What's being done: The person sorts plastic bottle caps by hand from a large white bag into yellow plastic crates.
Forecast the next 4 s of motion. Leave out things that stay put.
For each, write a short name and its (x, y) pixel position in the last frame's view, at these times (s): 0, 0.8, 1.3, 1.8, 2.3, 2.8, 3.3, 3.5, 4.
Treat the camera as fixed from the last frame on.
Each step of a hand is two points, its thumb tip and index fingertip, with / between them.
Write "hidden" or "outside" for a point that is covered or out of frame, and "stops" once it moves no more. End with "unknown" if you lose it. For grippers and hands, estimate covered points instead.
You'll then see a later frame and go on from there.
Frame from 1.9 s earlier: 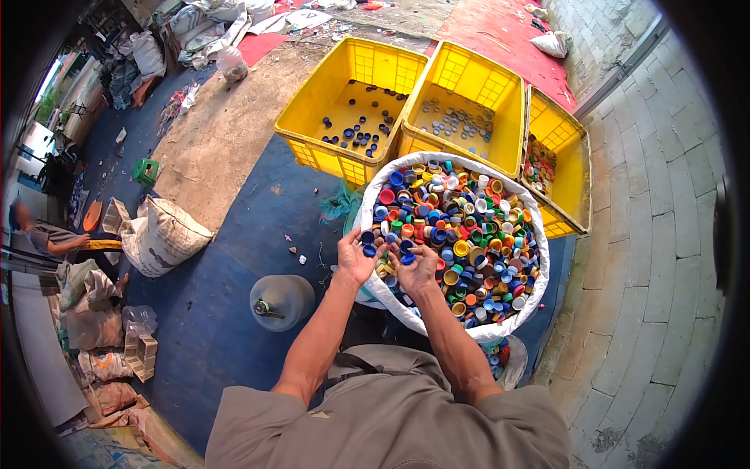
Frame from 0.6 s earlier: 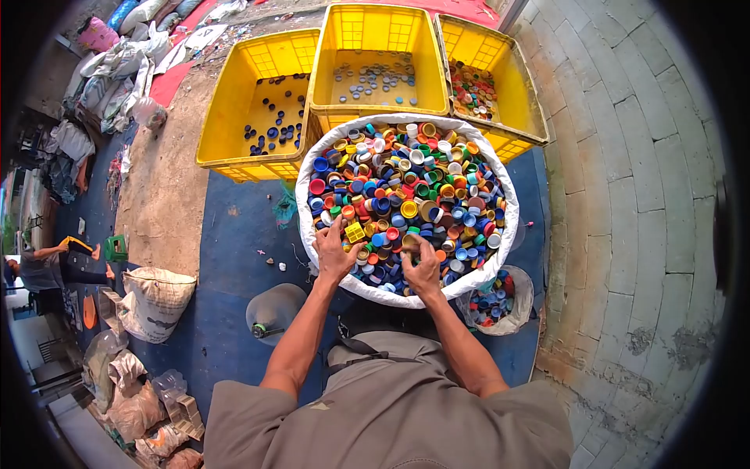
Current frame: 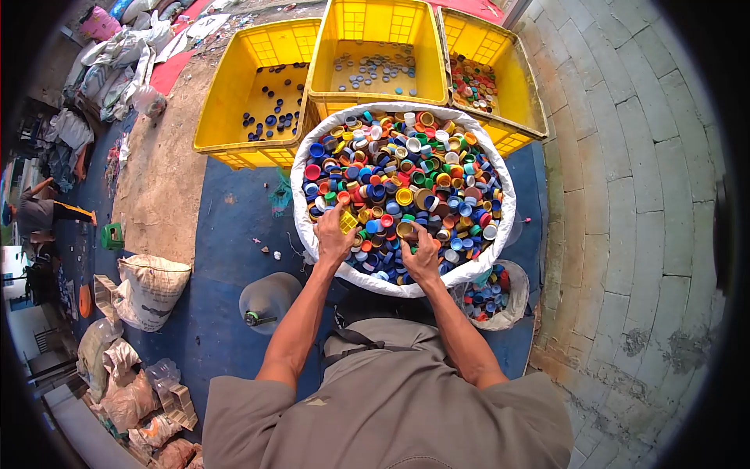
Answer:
yellow gridded plastic block: (348, 220) (339, 279) (352, 268) (357, 251) (332, 263) (294, 262) (303, 237) (334, 225) (449, 194)
large yellow cap: (404, 196) (402, 194) (403, 201) (368, 242) (336, 247) (298, 244) (311, 219) (344, 205) (459, 179)
yellow and blue plastic pieces: hidden hidden hidden hidden hidden hidden (356, 153) (391, 168) (476, 202)
left hand: (357, 228)/(341, 202) (332, 262)/(337, 265) (350, 249)/(359, 245) (377, 241)/(375, 238) (322, 238)/(336, 233) (284, 242)/(293, 235) (295, 216)/(306, 209) (327, 201)/(340, 196) (448, 166)/(464, 170)
right hand: (406, 243)/(412, 223) (404, 209)/(407, 188) (401, 210)/(412, 196) (379, 251)/(382, 230) (364, 184)/(367, 183) (343, 151)/(330, 133) (365, 149)/(364, 143) (407, 167)/(402, 160) (494, 201)/(481, 186)

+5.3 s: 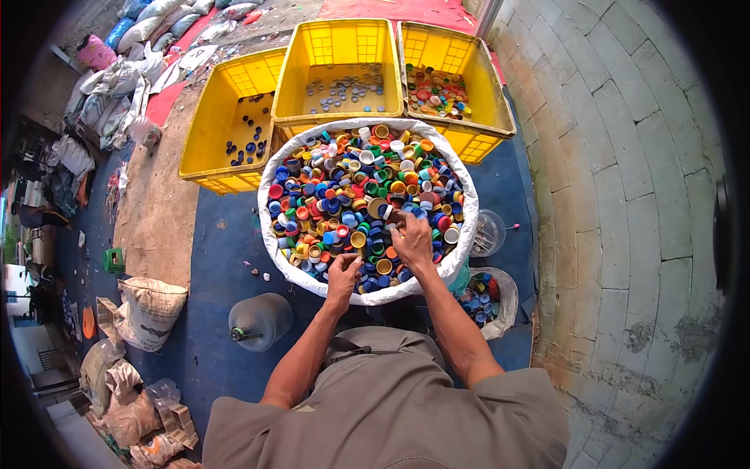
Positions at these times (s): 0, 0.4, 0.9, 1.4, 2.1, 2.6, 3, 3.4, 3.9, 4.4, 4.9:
wide gold-brown lid: (377, 208) (377, 208) (377, 208) (396, 205) (399, 257) (390, 274) (395, 269) (376, 228) (372, 229) (367, 231) (379, 251)
brown cap with white insert: hidden hidden hidden hidden hidden hidden (317, 160) (325, 214) (324, 229) (320, 224) hidden
left hand: (360, 259)/(359, 257) (327, 276)/(329, 277) (327, 276)/(328, 276) (329, 263)/(328, 262) (315, 170)/(304, 169) (328, 157)/(306, 161) (328, 160)/(311, 157) (338, 221)/(323, 204) (327, 236)/(328, 216) (304, 214)/(328, 218) (303, 184)/(301, 188)
right hand: (393, 231)/(400, 215) (371, 216)/(384, 191) (372, 219)/(383, 200) (383, 208)/(400, 187) (412, 239)/(398, 234) (397, 258)/(385, 254) (401, 252)/(391, 249) (356, 227)/(357, 216) (347, 237)/(327, 222) (345, 231)/(348, 224) (386, 239)/(387, 240)

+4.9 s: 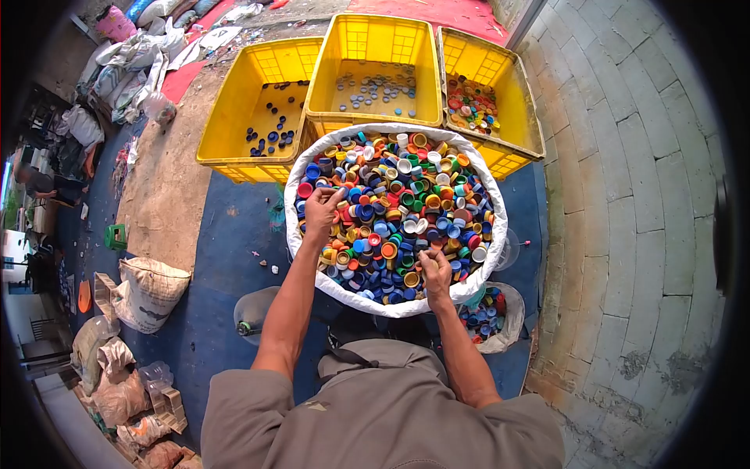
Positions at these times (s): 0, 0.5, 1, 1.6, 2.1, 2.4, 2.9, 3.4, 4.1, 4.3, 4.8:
wide gold-brown lid: (414, 266) (417, 278) hidden hidden (415, 233) (424, 256) (432, 283) (440, 277) (469, 271) (521, 166) hidden
brown bottle cap: hidden hidden hidden (382, 224) (403, 230) (414, 234) (429, 260) (444, 251) (471, 254) hidden hidden
handful of brown caps: hidden hidden hidden hidden hidden hidden hidden (379, 183) (438, 228) (487, 134) (370, 223)
left hand: (342, 189)/(339, 193) (358, 172)/(351, 166) (361, 169)/(352, 163) (365, 222)/(377, 223) (364, 225)/(365, 225) (362, 194)/(359, 194) (376, 165)/(369, 162) (371, 171)/(382, 167) (432, 209)/(446, 212) (473, 109)/(490, 126) (357, 205)/(372, 214)
right hand: (422, 255)/(421, 256) (407, 280)/(409, 281) (418, 274)/(421, 273) (377, 239)/(392, 199) (400, 234)/(410, 206) (443, 241)/(421, 218) (450, 270)/(426, 251) (449, 255)/(442, 243) (487, 260)/(474, 243) (546, 177)/(529, 147) (479, 252)/(484, 237)

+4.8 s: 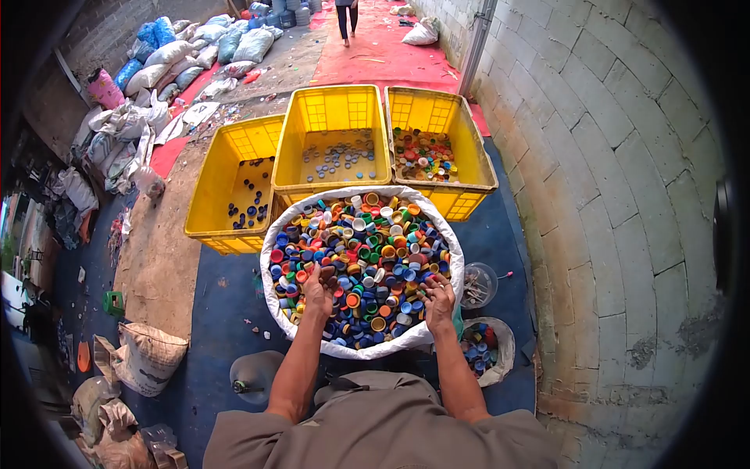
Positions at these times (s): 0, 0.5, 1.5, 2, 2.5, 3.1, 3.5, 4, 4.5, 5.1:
handful of black caps: hidden hidden (364, 271) (405, 319) (395, 335) hidden hidden hidden hidden (361, 323)
handful of black caps: hidden hidden hidden (324, 273) (308, 296) (288, 326) (292, 342) hidden hidden (294, 270)
left hand: (315, 262)/(329, 268) (303, 308)/(316, 316) (312, 310)/(310, 309) (333, 279)/(320, 263) (333, 271)/(322, 258) (280, 311)/(285, 315) (287, 326)/(291, 326) (294, 271)/(286, 264) (314, 259)/(305, 247) (288, 248)/(301, 253)
right hand: (431, 287)/(436, 273) (378, 308)/(385, 295) (351, 273)/(364, 258) (414, 311)/(402, 304) (401, 323)/(395, 324) (326, 282)/(325, 261) (325, 278)/(313, 255) (341, 290)/(346, 278) (346, 323)/(353, 310) (358, 308)/(352, 300)

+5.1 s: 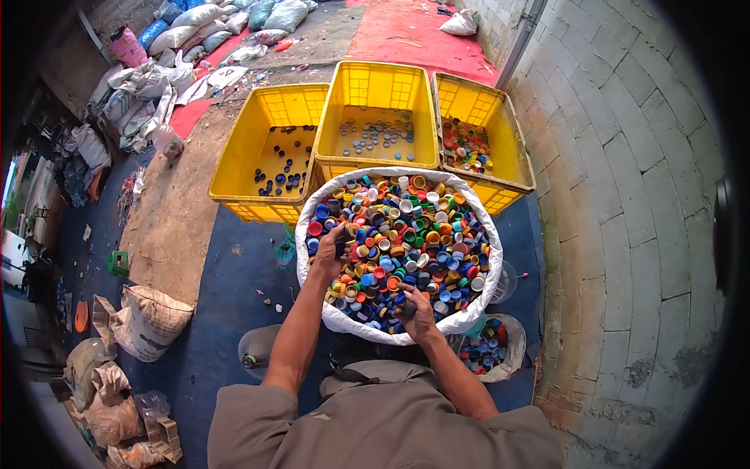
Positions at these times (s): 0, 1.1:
handful of black caps: (408, 308) (399, 276)
handful of black caps: (342, 246) (362, 295)
left hand: (340, 223)/(352, 229) (358, 278)/(365, 276)
right hand: (407, 293)/(400, 284) (385, 277)/(392, 263)

